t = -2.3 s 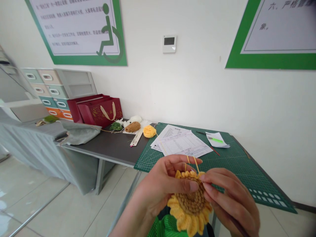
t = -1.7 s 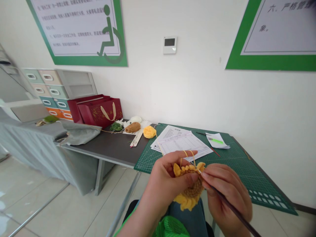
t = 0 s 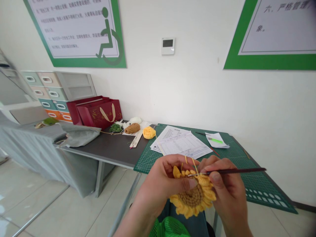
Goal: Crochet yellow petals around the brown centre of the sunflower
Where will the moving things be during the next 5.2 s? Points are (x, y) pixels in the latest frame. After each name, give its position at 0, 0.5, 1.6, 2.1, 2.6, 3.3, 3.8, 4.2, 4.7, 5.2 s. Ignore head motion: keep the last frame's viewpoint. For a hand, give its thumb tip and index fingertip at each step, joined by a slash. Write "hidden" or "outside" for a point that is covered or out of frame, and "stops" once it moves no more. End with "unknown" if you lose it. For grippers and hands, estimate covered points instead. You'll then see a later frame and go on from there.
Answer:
crocheted sunflower: (191, 194) (202, 208) (201, 199) (200, 190) (206, 199) (207, 207) (197, 190) (191, 192) (192, 195) (195, 198)
dark-handled crochet hook: (230, 171) (234, 208) (249, 200) (231, 220) (245, 191) (245, 181) (217, 172) (229, 177) (221, 168) (224, 165)
left hand: (206, 189)/(197, 168) (210, 194)/(201, 180) (224, 213)/(197, 146) (222, 194)/(189, 145) (227, 215)/(199, 145) (226, 231)/(206, 149) (206, 194)/(198, 145) (210, 189)/(182, 137) (204, 187)/(183, 141) (203, 184)/(181, 142)
right hand: (213, 172)/(208, 174) (221, 199)/(221, 193) (226, 193)/(222, 193) (220, 202)/(219, 206) (232, 195)/(227, 196) (240, 186)/(231, 191) (212, 168)/(209, 179) (205, 173)/(206, 175) (209, 169)/(207, 172) (218, 167)/(213, 170)

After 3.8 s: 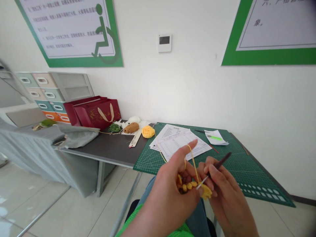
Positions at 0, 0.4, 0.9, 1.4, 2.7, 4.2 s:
crocheted sunflower: (195, 188) (189, 190) (190, 193) (193, 196) (192, 187) (180, 97)
dark-handled crochet hook: (214, 170) (226, 175) (219, 166) (221, 163) (229, 160) (198, 83)
left hand: (203, 192)/(196, 143) (207, 187)/(180, 136) (202, 185)/(181, 140) (200, 182)/(179, 140) (199, 175)/(175, 136) (184, 87)/(168, 73)
right hand: (210, 165)/(207, 177) (203, 171)/(203, 173) (206, 167)/(204, 170) (216, 165)/(211, 167) (213, 159)/(209, 160) (190, 83)/(189, 89)

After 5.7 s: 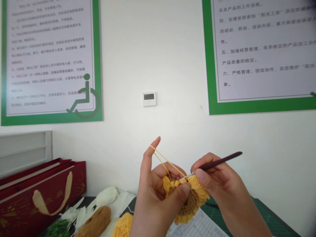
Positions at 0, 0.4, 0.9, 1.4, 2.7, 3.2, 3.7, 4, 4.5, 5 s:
crocheted sunflower: (186, 199) (186, 197) (193, 205) (204, 217) (198, 202) (197, 210) (186, 197) (189, 210) (186, 205) (191, 200)
dark-handled crochet hook: (212, 165) (220, 167) (214, 168) (210, 172) (218, 167) (211, 168) (211, 173) (211, 170) (205, 170) (210, 169)
left hand: (193, 178)/(156, 141) (192, 176)/(161, 142) (176, 171)/(172, 148) (196, 203)/(186, 160) (183, 172)/(177, 151) (193, 183)/(168, 146) (179, 172)/(166, 148) (175, 174)/(162, 148) (157, 166)/(145, 148) (132, 174)/(145, 168)
right hand: (195, 167)/(196, 172) (195, 173)/(195, 175) (197, 172)/(194, 173) (198, 179)/(196, 179) (194, 167)/(194, 168) (191, 169)/(190, 169) (190, 175)/(189, 177) (190, 171)/(191, 176) (188, 173)/(190, 176) (191, 173)/(193, 175)

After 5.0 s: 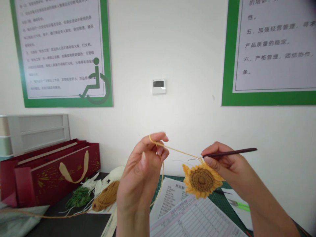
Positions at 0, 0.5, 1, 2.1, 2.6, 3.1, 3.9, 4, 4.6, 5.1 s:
crocheted sunflower: (202, 179) (217, 188) (213, 170) (200, 169) (204, 169) (215, 163) (204, 176) (201, 180) stops
dark-handled crochet hook: (223, 153) (243, 156) (239, 147) (234, 150) (239, 150) (250, 147) (231, 153) (229, 155) (229, 156) (226, 156)
left hand: (153, 149)/(162, 146) (180, 147)/(172, 128) (208, 164)/(164, 125) (186, 148)/(154, 122) (146, 137)/(150, 153) (140, 149)/(138, 147) (158, 152)/(153, 130) (159, 153)/(171, 160) (191, 153)/(181, 127) (187, 150)/(191, 156)
right hand: (203, 156)/(204, 159) (221, 160)/(221, 162) (223, 148)/(221, 149) (211, 148)/(210, 151) (214, 148)/(213, 151) (224, 144)/(224, 147) (210, 153)/(209, 156) (207, 155)/(207, 159) (205, 157)/(205, 160) (205, 156)/(204, 160)

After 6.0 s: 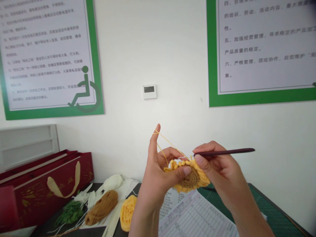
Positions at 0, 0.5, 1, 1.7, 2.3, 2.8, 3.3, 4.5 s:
crocheted sunflower: (188, 175) (189, 173) (191, 182) (188, 179) (189, 179) (189, 184) stops
dark-handled crochet hook: (218, 153) (232, 166) (228, 159) (220, 152) (214, 151) (218, 148) (219, 152) (223, 153)
left hand: (194, 167)/(157, 127) (191, 157)/(151, 131) (188, 158)/(161, 132) (158, 150)/(159, 163) (196, 167)/(155, 129) (197, 168)/(156, 128) (197, 168)/(156, 128) (195, 167)/(156, 128)
right hand: (196, 155)/(195, 155) (199, 157)/(199, 159) (203, 157)/(206, 157) (199, 152)/(198, 152) (204, 150)/(200, 154) (205, 151)/(200, 153) (199, 154)/(201, 156) (198, 154)/(200, 157)

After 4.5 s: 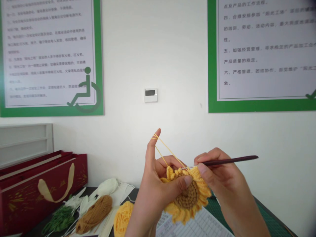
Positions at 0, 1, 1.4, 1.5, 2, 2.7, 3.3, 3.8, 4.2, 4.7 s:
crocheted sunflower: (187, 194) (187, 195) (187, 194) (188, 194) (189, 194) (186, 203) (189, 203) (189, 201) stops
dark-handled crochet hook: (222, 161) (215, 160) (217, 160) (218, 160) (221, 162) (208, 166) (214, 160) (222, 158) (245, 165) (259, 178)
left hand: (195, 174)/(156, 133) (196, 173)/(160, 134) (195, 174)/(158, 134) (195, 174)/(158, 135) (195, 173)/(155, 134) (195, 182)/(154, 134) (192, 174)/(155, 132) (190, 170)/(159, 133) (191, 171)/(160, 134) (188, 169)/(160, 135)
right hand: (198, 162)/(199, 164) (195, 161)/(199, 166) (198, 160)/(201, 163) (199, 160)/(203, 163) (204, 162)/(203, 165) (208, 164)/(203, 176) (209, 160)/(204, 168) (216, 162)/(209, 167) (221, 171)/(213, 176) (221, 177)/(214, 178)

